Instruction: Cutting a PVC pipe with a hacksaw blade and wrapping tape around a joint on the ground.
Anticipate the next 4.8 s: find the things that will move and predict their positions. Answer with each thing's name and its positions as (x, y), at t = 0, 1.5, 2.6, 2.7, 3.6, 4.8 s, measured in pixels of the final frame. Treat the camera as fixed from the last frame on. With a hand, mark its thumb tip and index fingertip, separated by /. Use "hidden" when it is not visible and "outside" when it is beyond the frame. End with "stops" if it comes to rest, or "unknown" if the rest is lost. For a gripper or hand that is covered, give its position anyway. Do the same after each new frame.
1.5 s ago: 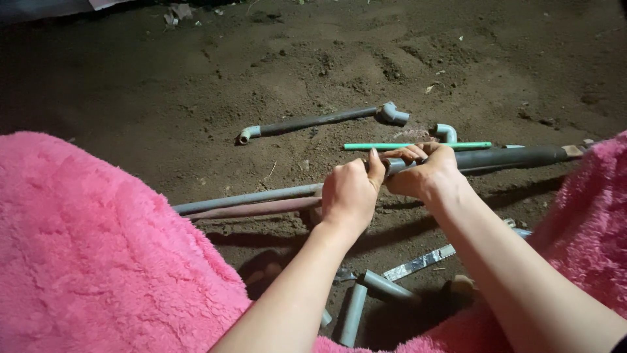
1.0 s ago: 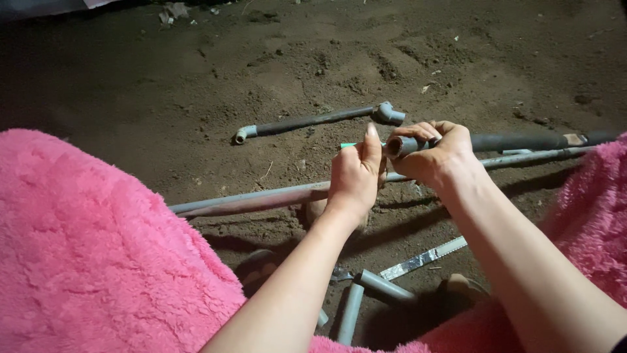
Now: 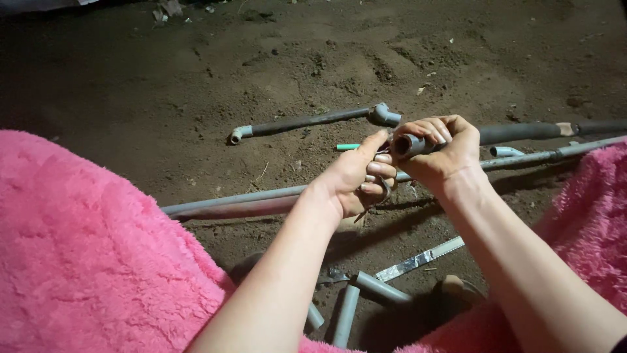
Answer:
dark gray PVC pipe: (500, 133) (495, 148) (515, 135) (511, 138) (498, 133) (485, 166)
small gray PVC ring: hidden (375, 158) (368, 159) (366, 158) (378, 145) (309, 138)
left hand: (388, 126)/(382, 156) (386, 150)/(374, 157) (383, 189)/(359, 161) (373, 186)/(362, 163) (355, 146)/(381, 170) (293, 140)/(325, 144)
right hand: (438, 121)/(449, 134) (424, 120)/(427, 124) (408, 135)/(398, 136) (410, 134)/(400, 133) (410, 109)/(399, 124) (359, 158)/(357, 173)

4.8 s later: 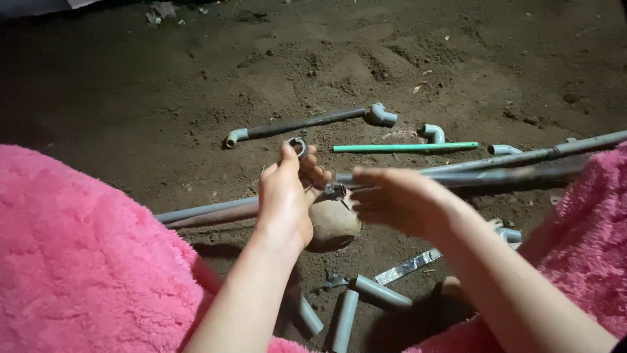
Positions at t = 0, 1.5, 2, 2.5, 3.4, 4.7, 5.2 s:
brown hose with taped end: (245, 212) (228, 208) (234, 208) (258, 200) (258, 200) (245, 201) (257, 202)
small gray PVC ring: (297, 147) (173, 249) (173, 249) hidden hidden hidden hidden
torn strip of black tape: (339, 194) (353, 186) (379, 143) (395, 189) (418, 228) (407, 230) (407, 230)
left hand: (284, 147)/(317, 150) (321, 174)/(323, 195) (322, 178)/(327, 197) (335, 181)/(331, 190) (314, 185)/(327, 194) (324, 167)/(329, 179) (324, 173)/(326, 180)
right hand: (351, 163)/(351, 177) (372, 182)/(368, 163) (404, 129)/(419, 118) (410, 139)/(404, 132) (383, 170)/(388, 194) (363, 144)/(360, 151) (375, 146)/(364, 151)

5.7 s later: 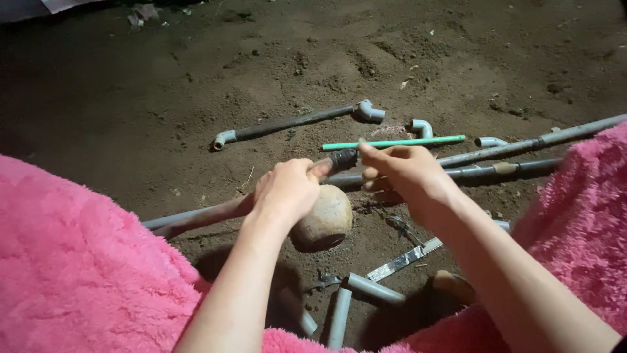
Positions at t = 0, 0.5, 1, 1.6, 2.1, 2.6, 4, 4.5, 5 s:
brown hose with taped end: (245, 204) (245, 207) (245, 205) (238, 209) (248, 202) (245, 205) (225, 207) stops
left hand: (315, 168)/(320, 177) (327, 174)/(323, 185) (311, 170)/(319, 179) (320, 175)/(321, 187) (332, 162)/(335, 153) (330, 158)/(338, 156) (308, 156)/(311, 183) (308, 156)/(311, 184) (306, 151)/(309, 180)
right hand: (356, 149)/(367, 162) (359, 161)/(364, 164) (358, 159)/(349, 167) (342, 165)/(350, 167) (344, 161)/(350, 158) (345, 160)/(351, 158) (323, 169)/(328, 169) (325, 170)/(326, 167) (329, 165)/(330, 166)

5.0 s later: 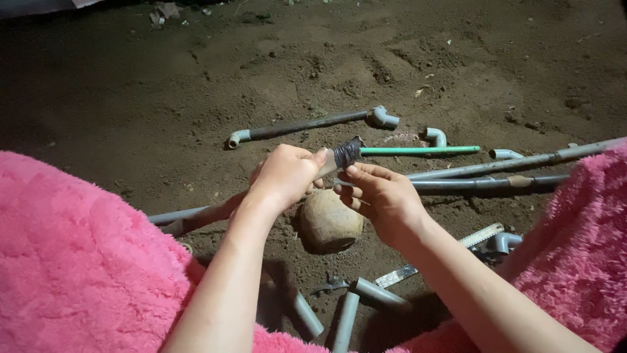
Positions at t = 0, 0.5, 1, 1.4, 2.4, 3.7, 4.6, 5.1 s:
brown hose with taped end: (239, 201) (240, 199) (237, 201) (244, 202) (246, 199) (247, 204) (257, 191) (259, 193)
left hand: (324, 153)/(325, 182) (324, 154)/(325, 182) (322, 154)/(326, 181) (325, 161)/(327, 182) (329, 157)/(326, 183) (330, 163)/(332, 189) (340, 140)/(339, 170) (343, 145)/(341, 173)
right hand: (345, 168)/(346, 169) (347, 168)/(347, 169) (346, 166)/(346, 168) (349, 169)/(353, 170) (352, 162)/(349, 168) (357, 177)/(359, 181) (365, 165)/(358, 168) (364, 155)/(364, 159)

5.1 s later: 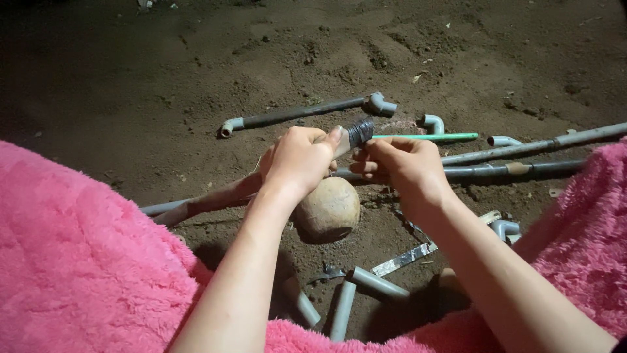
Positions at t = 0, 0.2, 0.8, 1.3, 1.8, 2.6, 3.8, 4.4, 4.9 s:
brown hose with taped end: (252, 183) (251, 185) (208, 204) (253, 175) (262, 182) (258, 189) (270, 176) stops
left hand: (339, 132)/(338, 162) (339, 133)/(339, 165) (330, 124)/(331, 157) (332, 119)/(340, 139) (344, 129)/(350, 150) (355, 142)/(359, 164) (336, 147)/(349, 151) (341, 151)/(350, 158) (340, 147)/(349, 148)
right hand: (362, 143)/(361, 146) (362, 148)/(361, 149) (350, 151)/(357, 150) (369, 131)/(358, 134) (373, 132)/(362, 139) (396, 139)/(398, 136) (390, 120)/(379, 134) (381, 140)/(376, 156) (407, 112)/(397, 150)

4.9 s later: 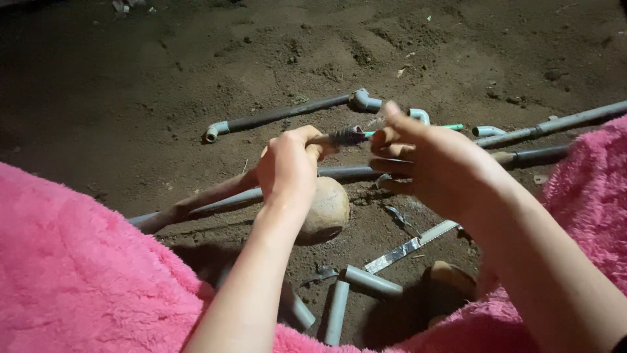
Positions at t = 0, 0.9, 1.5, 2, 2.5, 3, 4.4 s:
brown hose with taped end: (249, 179) (238, 183) (242, 176) (240, 178) (240, 184) (247, 179) (256, 191)
left hand: (322, 148)/(331, 148) (340, 131)/(358, 127) (328, 108)/(338, 117) (326, 100)/(336, 126) (339, 106)/(346, 140) (339, 113)/(344, 132) (357, 136)/(353, 154)
right hand: (385, 110)/(377, 148) (355, 121)/(342, 132) (342, 118)/(346, 155) (332, 125)/(337, 153) (327, 139)/(344, 169) (347, 119)/(328, 158) (353, 174)/(382, 209)

